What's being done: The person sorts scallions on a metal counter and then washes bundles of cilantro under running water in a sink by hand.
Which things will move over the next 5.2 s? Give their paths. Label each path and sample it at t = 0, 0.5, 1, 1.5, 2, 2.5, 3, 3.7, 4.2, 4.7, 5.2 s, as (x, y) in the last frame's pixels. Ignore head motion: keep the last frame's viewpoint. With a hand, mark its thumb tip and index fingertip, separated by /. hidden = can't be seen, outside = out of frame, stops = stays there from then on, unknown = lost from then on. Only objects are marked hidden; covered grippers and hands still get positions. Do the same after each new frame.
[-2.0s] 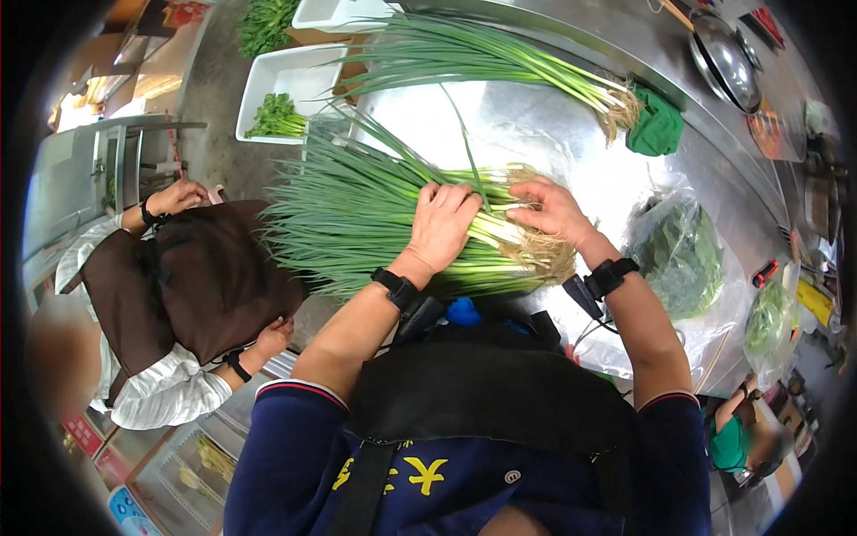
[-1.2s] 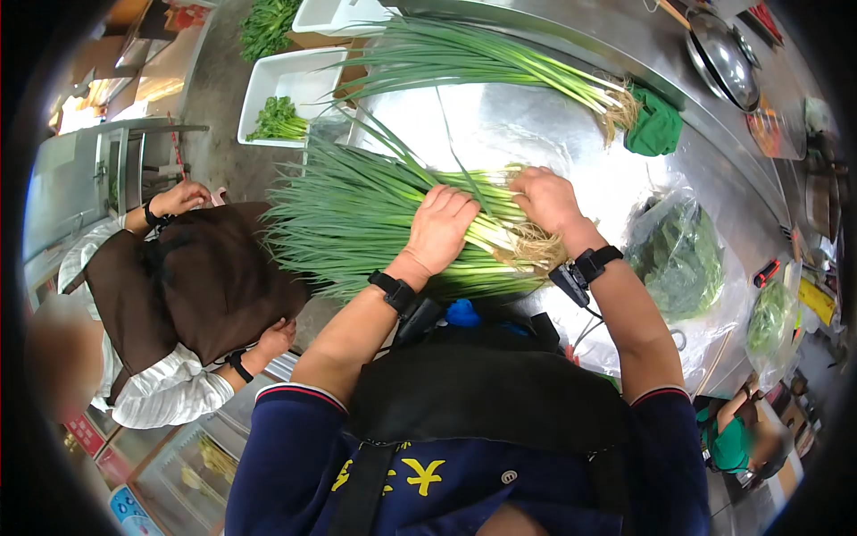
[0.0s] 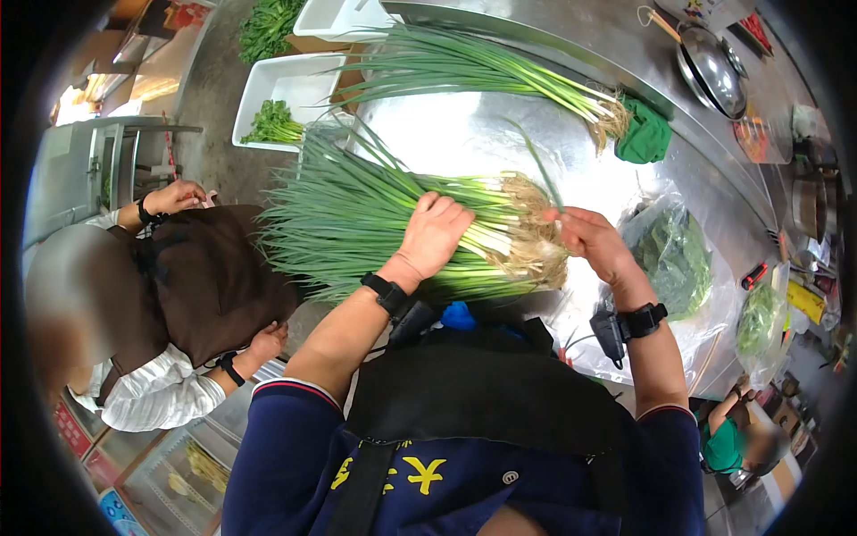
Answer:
bunch of scallions: (412, 220) (404, 228) (230, 174) (79, 118) (504, 21) (518, 61) (477, 65) stops
single scallion leaf: (540, 163) (516, 150) stops
left hand: (455, 225)/(471, 215) (443, 239)/(463, 228) (213, 144)/(218, 133) unknown
right hand: (563, 214)/(546, 216) (478, 235)/(473, 208) (476, 244)/(471, 209) (478, 245)/(472, 210) (480, 244)/(476, 208) (480, 244)/(476, 206) (529, 221)/(523, 206) (506, 234)/(504, 225) (520, 228)/(517, 223) (513, 247)/(515, 241) (517, 223)/(512, 215)

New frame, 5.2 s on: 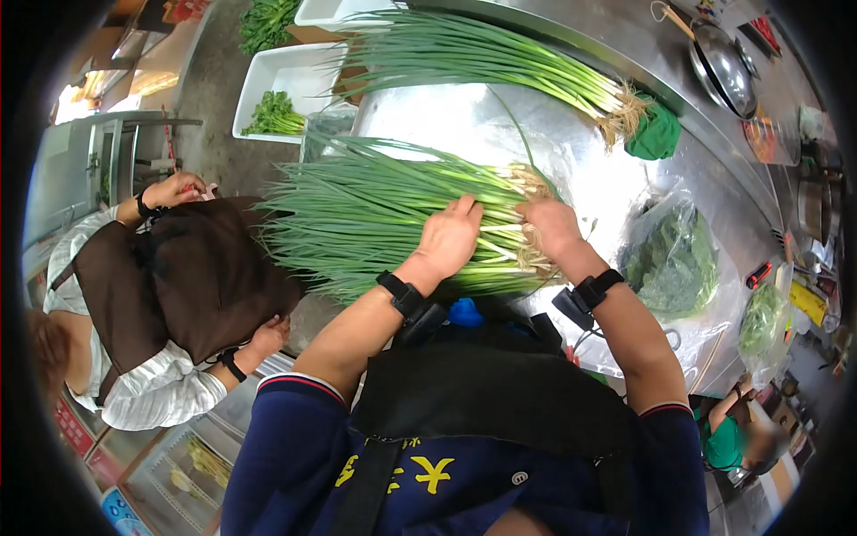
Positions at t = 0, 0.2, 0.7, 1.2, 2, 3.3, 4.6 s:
bunch of scallions: (419, 232) (419, 235) (420, 229) (419, 233) (419, 232) (419, 235) (380, 207)
left hand: (470, 227)/(481, 209) (465, 235)/(478, 220) (478, 222)/(483, 204) (466, 239)/(477, 222) (461, 234)/(474, 209) (465, 243)/(472, 228) (420, 216)/(439, 191)
right hand: (527, 217)/(521, 209) (524, 223)/(524, 216) (524, 226)/(524, 209) (519, 209)/(510, 207) (526, 229)/(522, 222) (518, 223)/(520, 221) (470, 243)/(473, 204)

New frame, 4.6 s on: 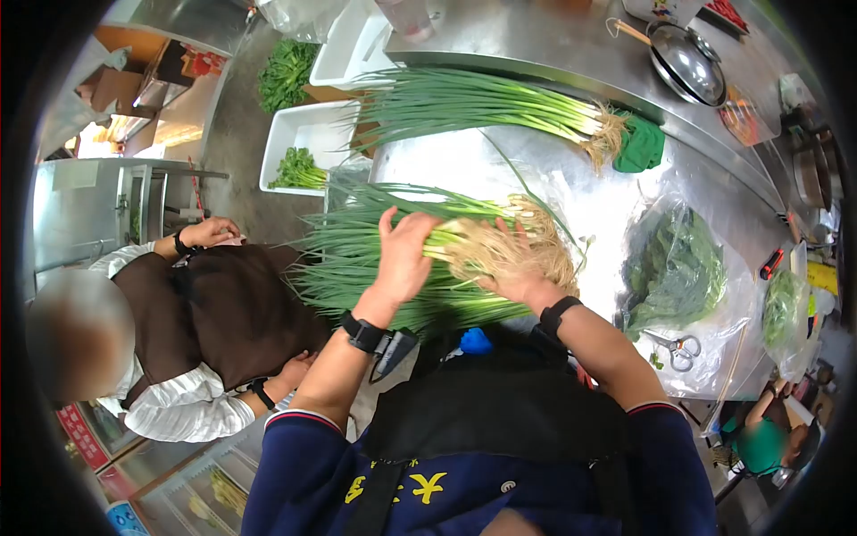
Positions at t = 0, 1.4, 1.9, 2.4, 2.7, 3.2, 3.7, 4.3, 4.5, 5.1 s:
bunch of scallions: (395, 244) (498, 109) (488, 105) (493, 95) stops
left hand: (425, 245)/(438, 222) (567, 110)/(575, 105) (557, 127)/(568, 85) (542, 371)/(540, 345) (494, 460)/(491, 442) (453, 499)/(446, 487) (372, 512)/(369, 507) (244, 485)/(242, 470) unknown
right hand: (476, 271)/(476, 236) (584, 293)/(589, 288) (576, 308)/(578, 296) (579, 378)/(580, 362) (585, 410)/(585, 399) (569, 443)/(568, 430) (391, 489)/(390, 479) (227, 448)/(230, 457) (202, 422)/(206, 430) (165, 329)/(170, 337)

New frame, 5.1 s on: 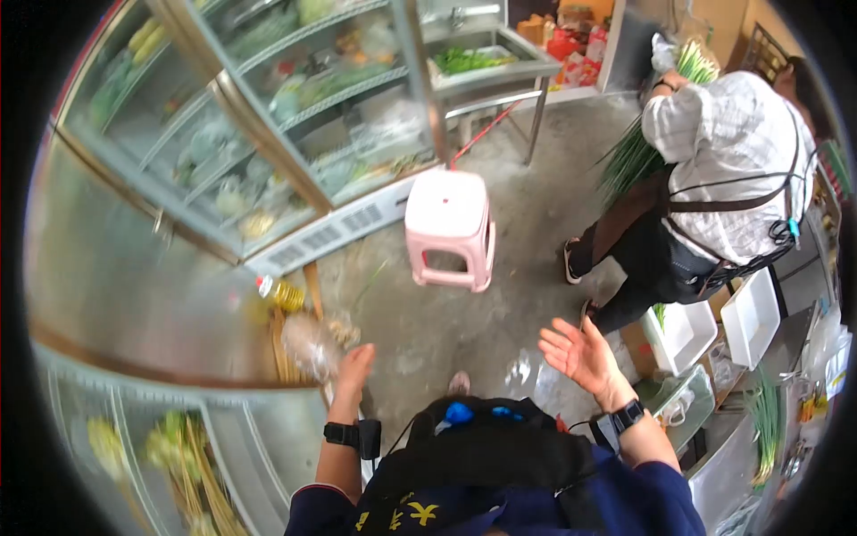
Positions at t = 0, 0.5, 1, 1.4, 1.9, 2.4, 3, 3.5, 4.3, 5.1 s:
leafy sprig with pale green stalks: hidden (465, 60) (465, 60) (465, 60) (465, 60) hidden hidden hidden hidden (474, 38)
left hand: (366, 342)/(367, 342) (516, 158)/(514, 163) (506, 68)/(506, 76) (511, 27)/(514, 32) (469, 25)/(473, 29) (458, 29)/(459, 32) (445, 36)/(447, 36) (437, 41)/(440, 40) (455, 37)/(457, 36) (471, 35)/(470, 35)
right hand: (588, 313)/(555, 319) (632, 163)/(613, 168) (570, 52)/(558, 61) (538, 23)/(536, 28) (467, 20)/(460, 17) (473, 25)/(470, 26) (467, 30)/(464, 30) (455, 35)/(454, 36) (478, 23)/(474, 27) (486, 31)/(485, 36)

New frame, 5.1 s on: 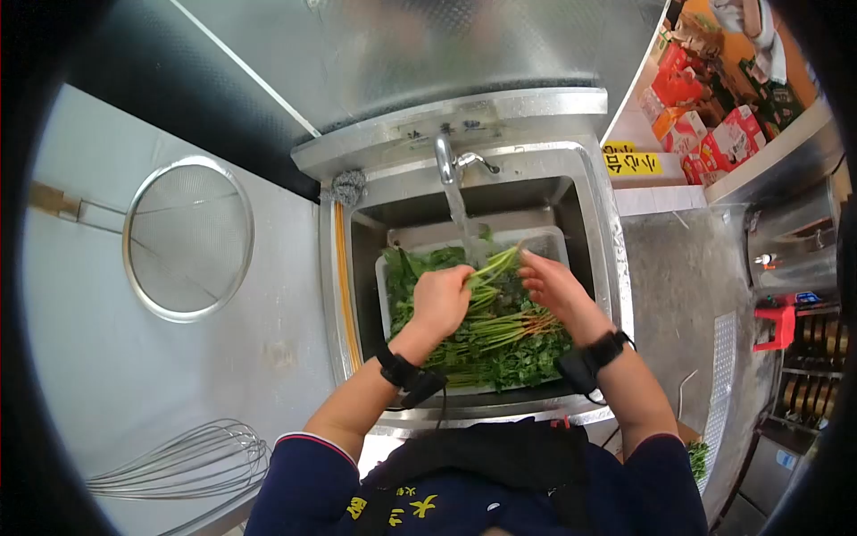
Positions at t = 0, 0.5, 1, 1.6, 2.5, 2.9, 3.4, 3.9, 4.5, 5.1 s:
leafy sprig with pale green stalks: (479, 273) (515, 184) (535, 160) stops
bunch of cilantro with roots: (482, 331) (482, 331) (478, 336) (487, 338) (463, 307) (475, 296) (476, 278) (470, 281) stops
left hand: (466, 284)/(469, 270) (418, 345)/(400, 312) (463, 348)/(459, 331) (497, 355)/(497, 323) (463, 308)/(464, 284) (474, 294)/(481, 285) (481, 279)/(486, 276) (475, 280)/(475, 287) (469, 286)/(466, 272) (455, 279)/(468, 277)
right hand: (526, 252)/(521, 256) (574, 129)/(562, 129) (571, 246)/(564, 236) (521, 344)/(513, 330) (440, 275)/(436, 273) (465, 244)/(452, 247) (455, 208)/(451, 217) (461, 212)/(450, 224) (454, 249)/(460, 242) (461, 232)/(454, 232)

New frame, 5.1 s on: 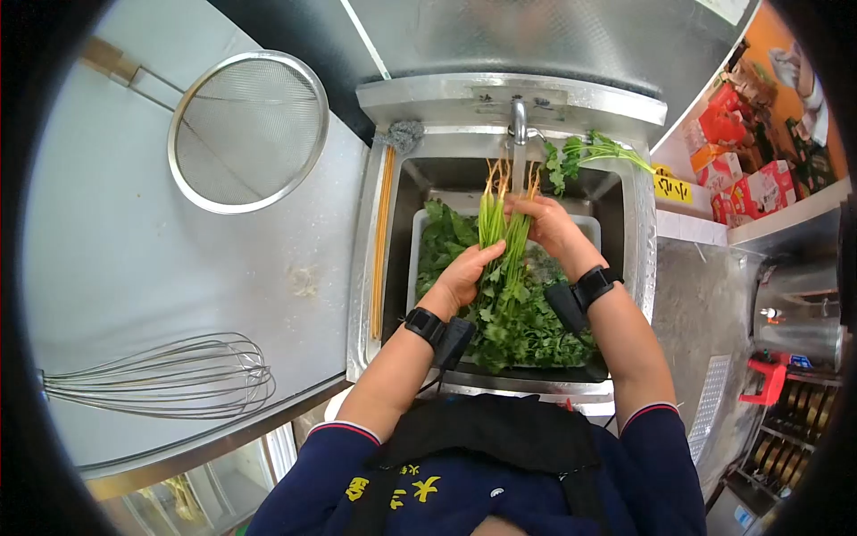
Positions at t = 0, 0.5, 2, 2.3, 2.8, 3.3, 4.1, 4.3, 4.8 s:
bunch of cilantro with roots: (503, 255) (537, 260) (511, 279) (494, 304) (500, 286) (506, 295) (516, 315) (526, 313) (499, 296)
bunch of cilantro with roots: hidden hidden (463, 332) (463, 332) (466, 317) (481, 316) (476, 331) (494, 324) (475, 304)
left hand: (506, 238)/(514, 241) (478, 250)/(479, 241) (439, 325)/(439, 319) (449, 344)/(446, 334) (459, 317)/(440, 318) (474, 324)/(464, 328) (445, 328)/(457, 309) (448, 339)/(451, 321) (427, 304)/(426, 292)
right hand: (517, 197)/(509, 197) (552, 195)/(546, 195) (481, 276)/(497, 268) (474, 307)/(470, 290) (479, 291)/(481, 274) (481, 305)/(493, 290) (499, 338)/(489, 308) (511, 329)/(503, 298) (477, 303)/(486, 273)

